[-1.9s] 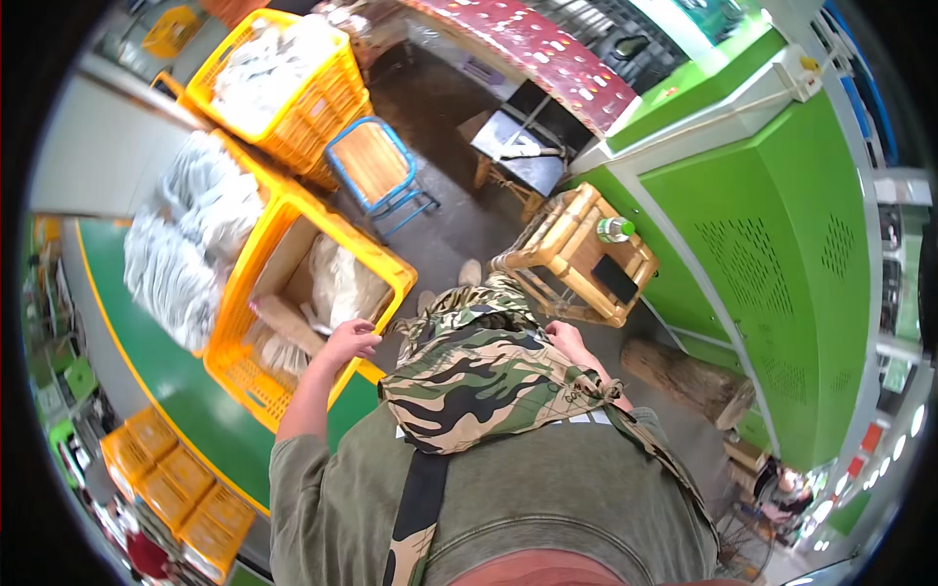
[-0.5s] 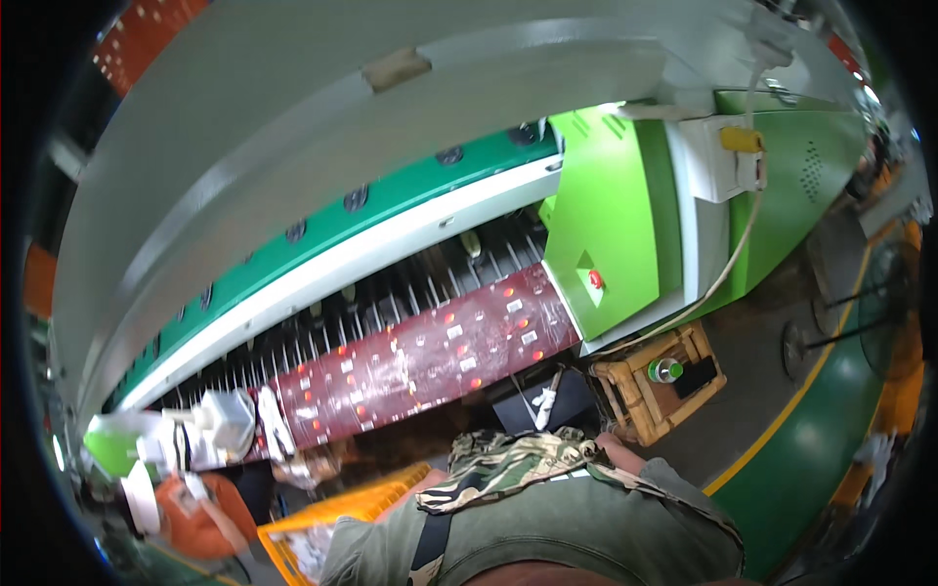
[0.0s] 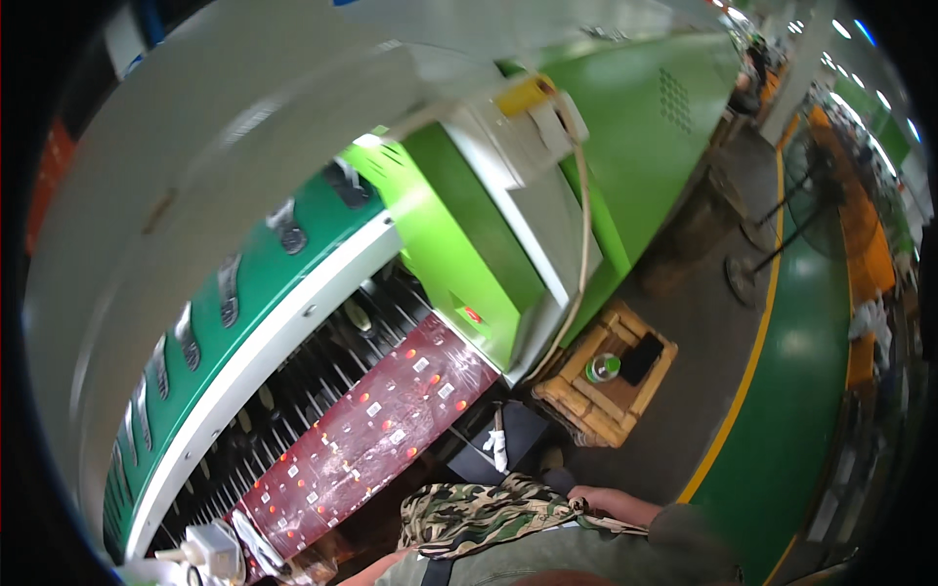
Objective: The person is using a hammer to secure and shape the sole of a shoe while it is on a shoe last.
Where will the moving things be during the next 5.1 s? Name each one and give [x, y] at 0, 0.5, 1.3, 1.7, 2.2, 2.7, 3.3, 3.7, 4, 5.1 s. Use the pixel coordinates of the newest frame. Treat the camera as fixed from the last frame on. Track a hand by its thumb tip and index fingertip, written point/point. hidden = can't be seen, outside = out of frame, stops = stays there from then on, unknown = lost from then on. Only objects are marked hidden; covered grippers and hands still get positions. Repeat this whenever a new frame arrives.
hammer with white-wrapped handle: [497, 437] [497, 437] [497, 437] [500, 426] [500, 432] [503, 421] [521, 464] [524, 469] [525, 470] [506, 476]
black shoe with white sole on last: [356, 315] [356, 315] [356, 315] [356, 315] [347, 304] [364, 409] [453, 491] [468, 466] [468, 467] [465, 459]
left hand: [431, 475]/[428, 470] [415, 554]/[415, 553] [426, 541]/[427, 538] [414, 477]/[416, 472] [362, 308]/[360, 306] [338, 424]/[340, 417] [434, 474]/[425, 462] [473, 451]/[466, 432] [478, 453]/[464, 437] [475, 443]/[467, 425]
right hand: [569, 510]/[568, 510] [534, 525]/[539, 532] [497, 445]/[510, 433] [495, 442]/[513, 429] [494, 448]/[511, 436] [500, 436]/[514, 423] [513, 479]/[516, 474] [521, 487]/[525, 479] [519, 487]/[524, 481] [507, 491]/[511, 477]

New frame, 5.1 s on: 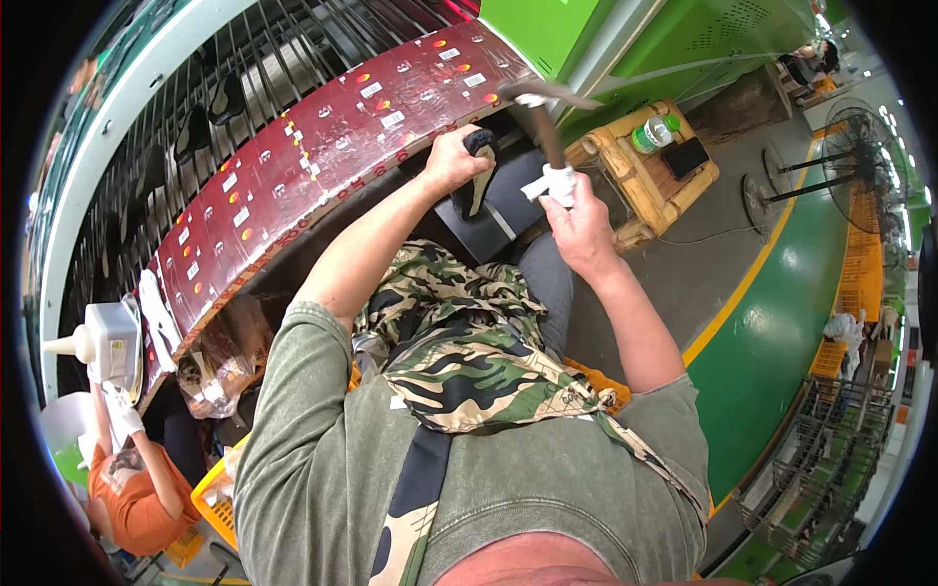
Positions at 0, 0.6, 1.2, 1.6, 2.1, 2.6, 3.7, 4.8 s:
hammer with white-wrapped handle: [554, 157] [524, 228] [687, 71] [564, 146] [515, 208] [489, 233] [532, 236] [547, 195]
black shoe with white sole on last: [475, 173] [475, 175] [455, 265] [453, 266] [454, 268] [455, 270] [434, 217] [429, 226]
left hand: [490, 163]/[485, 140] [478, 179]/[472, 152] [464, 257]/[462, 258] [463, 260]/[463, 264] [462, 261]/[462, 264] [464, 261]/[466, 266] [415, 215]/[415, 212] [418, 251]/[412, 245]
right hand: [546, 192]/[555, 172] [521, 254]/[531, 249] [627, 84]/[637, 86] [559, 184]/[561, 177] [517, 240]/[520, 236] [501, 251]/[509, 245] [522, 265]/[525, 264] [523, 227]/[536, 218]

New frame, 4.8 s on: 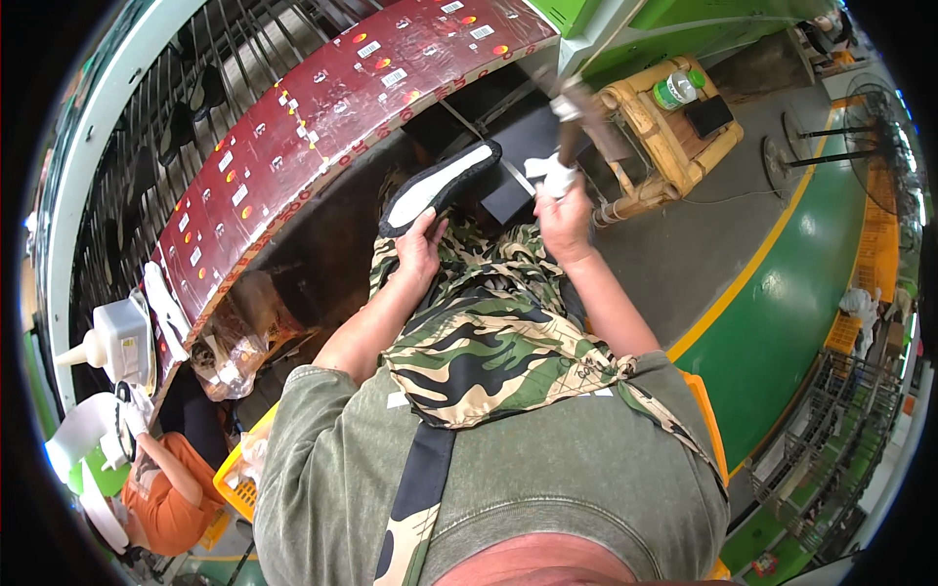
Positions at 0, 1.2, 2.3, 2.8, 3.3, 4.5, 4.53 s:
hammer with white-wrapped handle: [564, 151] [563, 156] [652, 151] [527, 165] [530, 166] [521, 165] [501, 187]
black shoe with white sole on last: [438, 186] [464, 205] [463, 206] [467, 209] [468, 213] [453, 210] [454, 211]
left hand: [429, 213]/[422, 207] [463, 252]/[458, 245] [461, 258]/[458, 249] [464, 259]/[456, 246] [462, 263]/[454, 250] [445, 246]/[454, 247] [446, 247]/[454, 248]
right hand: [540, 185]/[552, 175] [549, 179]/[557, 176] [585, 162]/[594, 159] [532, 208]/[545, 200] [540, 203]/[554, 196] [518, 204]/[533, 197] [514, 212]/[527, 205]

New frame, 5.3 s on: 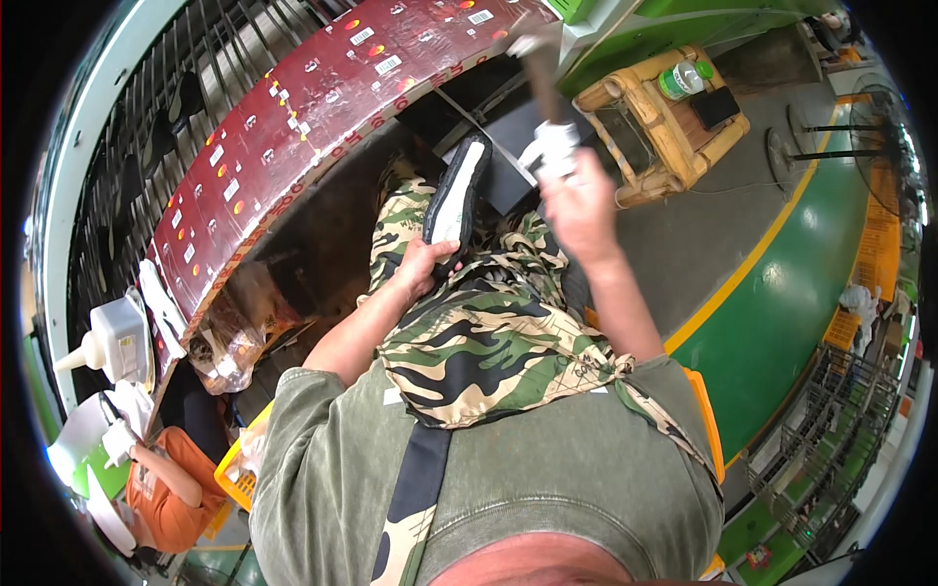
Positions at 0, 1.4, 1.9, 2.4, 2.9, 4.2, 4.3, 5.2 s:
hammer with white-wrapped handle: [550, 120] [539, 168] [577, 129] [525, 62] [547, 165] [532, 194] [517, 188] [548, 189]
black shoe with white sole on last: [456, 198] [461, 200] [399, 114] [369, 102] [465, 184] [454, 181] [451, 179] [392, 118]
left hand: [456, 243]/[457, 242] [459, 241]/[458, 238] [410, 179]/[418, 167] [392, 150]/[397, 144] [464, 227]/[464, 226] [450, 219]/[453, 220] [449, 219]/[452, 219] [382, 184]/[392, 169]
right hand: [549, 172]/[555, 163] [528, 203]/[529, 202] [565, 169]/[567, 168] [510, 140]/[517, 127] [548, 210]/[552, 210] [528, 233]/[539, 227] [525, 233]/[536, 226] [540, 217]/[542, 216]

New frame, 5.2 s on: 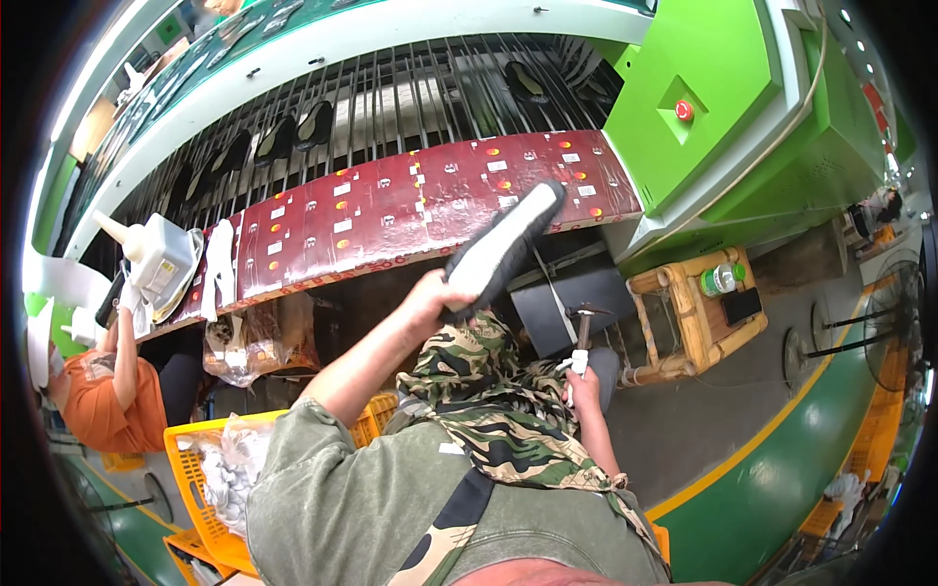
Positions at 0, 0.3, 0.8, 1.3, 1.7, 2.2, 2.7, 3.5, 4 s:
black shoe with white sole on last: [503, 248] [414, 138] [409, 119] [374, 118] [386, 107] stops
black shoe with white sole on last: [525, 82] [525, 82] [525, 82] [525, 82] [525, 82] [525, 82] [525, 82] [517, 92] [562, 174]
left hand: [472, 293]/[481, 286] [422, 159]/[429, 164] [402, 120]/[388, 131] [391, 124]/[364, 131] [404, 120]/[381, 128] [395, 128]/[374, 124] [499, 106]/[485, 107] [506, 106]/[506, 105] [483, 203]/[497, 196]

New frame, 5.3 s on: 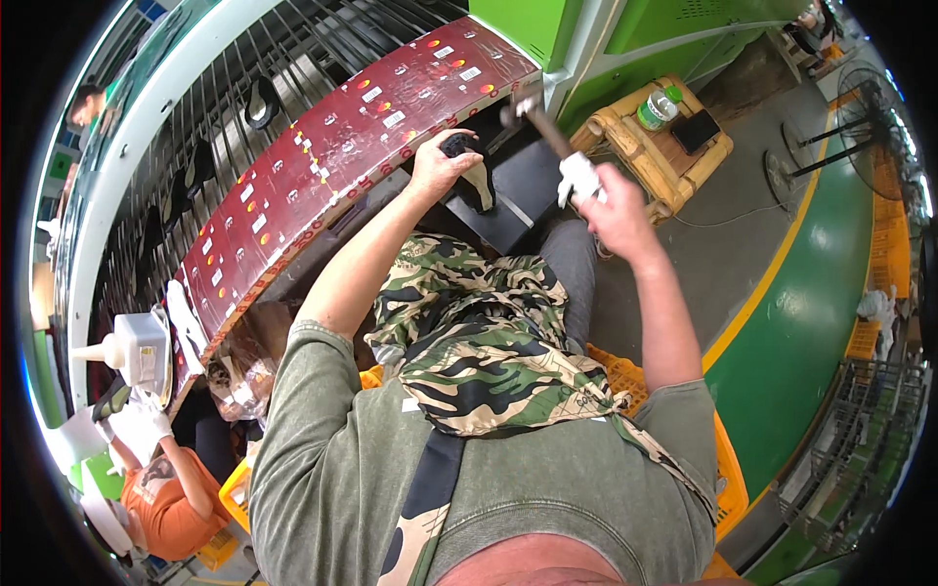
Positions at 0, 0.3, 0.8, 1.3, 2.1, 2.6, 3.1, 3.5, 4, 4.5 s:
hammer with white-wrapped handle: [564, 154] [528, 158] [526, 159] [553, 163] [543, 228] [544, 225] [543, 225] [544, 228] [526, 253] [581, 154]
black shoe with white sole on last: [472, 168] [476, 169] [476, 168] [469, 169] [443, 228] [450, 235] [451, 220] [446, 228] [455, 241] [474, 269]
left hand: [480, 156]/[475, 138] [488, 157]/[484, 140] [496, 155]/[491, 136] [485, 157]/[478, 141] [420, 278]/[424, 262] [443, 281]/[443, 273] [426, 259]/[418, 239] [394, 227]/[397, 209] [435, 207]/[446, 207] [482, 246]/[486, 250]
right hand: [577, 199]/[585, 189] [549, 194]/[558, 170] [545, 193]/[551, 169] [545, 208]/[555, 186] [542, 256]/[553, 252] [544, 257]/[555, 252] [542, 256]/[553, 252] [533, 257]/[531, 245] [521, 288]/[509, 274] [570, 193]/[568, 183]

